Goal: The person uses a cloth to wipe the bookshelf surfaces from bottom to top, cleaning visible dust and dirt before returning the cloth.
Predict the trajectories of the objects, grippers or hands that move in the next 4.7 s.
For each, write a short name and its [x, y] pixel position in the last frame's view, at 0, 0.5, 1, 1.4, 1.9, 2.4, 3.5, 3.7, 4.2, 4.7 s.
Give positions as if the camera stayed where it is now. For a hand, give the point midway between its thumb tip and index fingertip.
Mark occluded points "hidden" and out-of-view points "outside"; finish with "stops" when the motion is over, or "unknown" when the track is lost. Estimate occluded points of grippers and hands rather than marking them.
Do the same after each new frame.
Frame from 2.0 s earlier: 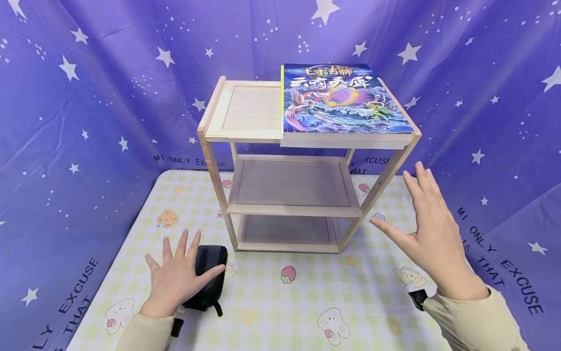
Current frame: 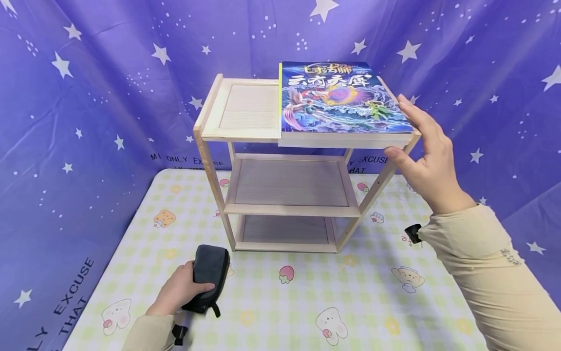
dark gray cleaning cloth pad: [207, 277] [212, 276] [218, 276] [234, 275] [249, 264] [256, 252] [264, 236] stops
left hand: [211, 277] [215, 277] [221, 272] [237, 270] [252, 259] [257, 248] [259, 225] [261, 223] [265, 227] [274, 233]

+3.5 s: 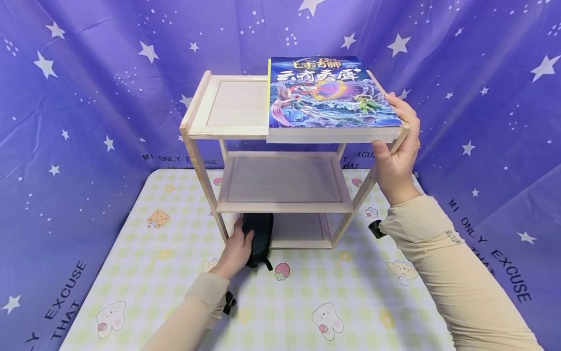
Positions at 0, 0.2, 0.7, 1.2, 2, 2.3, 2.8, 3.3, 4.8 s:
dark gray cleaning cloth pad: [257, 235] [259, 234] [256, 234] [256, 234] [258, 234] [259, 234] [260, 234] [267, 234] [285, 234]
left hand: [253, 223] [255, 221] [259, 225] [269, 231] [271, 232] [271, 232] [274, 232] [280, 231] [298, 234]

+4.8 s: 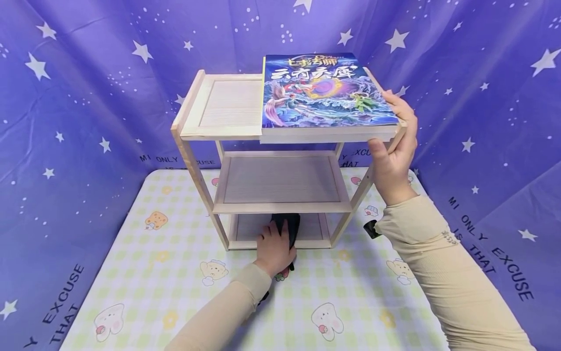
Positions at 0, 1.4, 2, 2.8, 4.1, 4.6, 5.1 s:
dark gray cleaning cloth pad: [283, 234] [302, 235] [301, 235] [309, 240] [302, 238] [299, 239] [298, 240]
left hand: [296, 234] [312, 242] [311, 241] [320, 250] [311, 246] stops

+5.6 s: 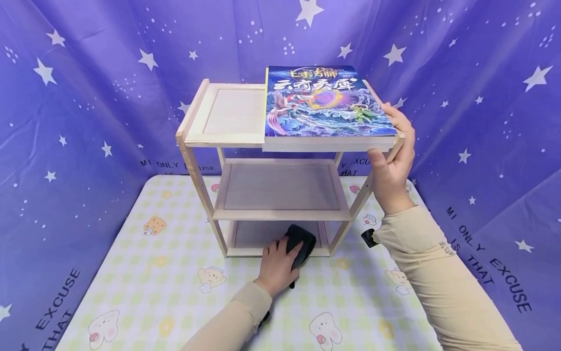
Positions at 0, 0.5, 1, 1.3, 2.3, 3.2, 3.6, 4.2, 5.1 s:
dark gray cleaning cloth pad: [296, 248] [297, 248] [296, 248] [295, 249] [296, 249] [293, 248] [290, 249] [287, 249] [268, 248]
left hand: [307, 255] [307, 256] [307, 256] [306, 257] [305, 257] [303, 255] [301, 255] [298, 256] [280, 254]

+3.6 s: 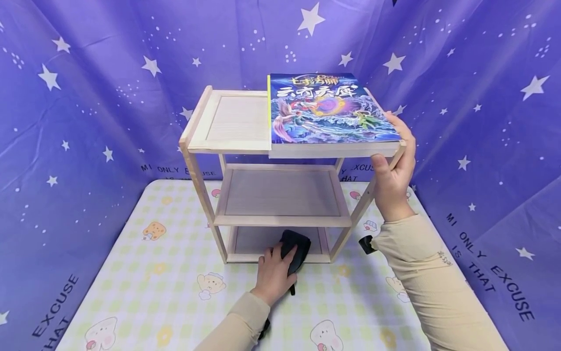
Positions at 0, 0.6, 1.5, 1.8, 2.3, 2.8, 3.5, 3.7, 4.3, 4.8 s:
dark gray cleaning cloth pad: [292, 253] [289, 254] [270, 254] [263, 253] [254, 254] [251, 253] [247, 254] [248, 254] [257, 253] [265, 253]
left hand: [302, 260] [300, 260] [281, 258] [274, 257] [266, 255] [263, 254] [262, 254] [262, 254] [271, 256] [278, 256]

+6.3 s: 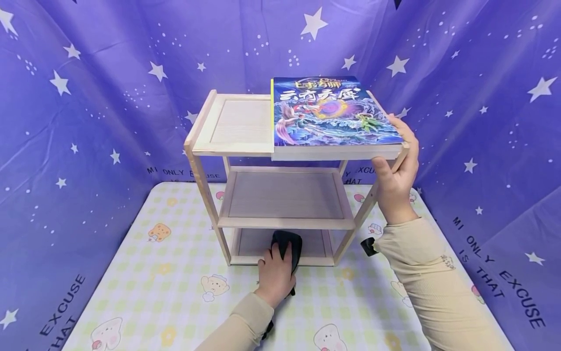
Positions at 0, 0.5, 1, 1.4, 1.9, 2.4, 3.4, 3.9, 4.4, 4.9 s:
dark gray cleaning cloth pad: [285, 254] [291, 255] [298, 255] [306, 257] [315, 260] [317, 261] [325, 265] [334, 262] [331, 250] [332, 234]
left hand: [298, 258] [304, 260] [311, 263] [317, 264] [325, 269] [326, 269] [332, 275] [339, 274] [335, 260] [337, 244]

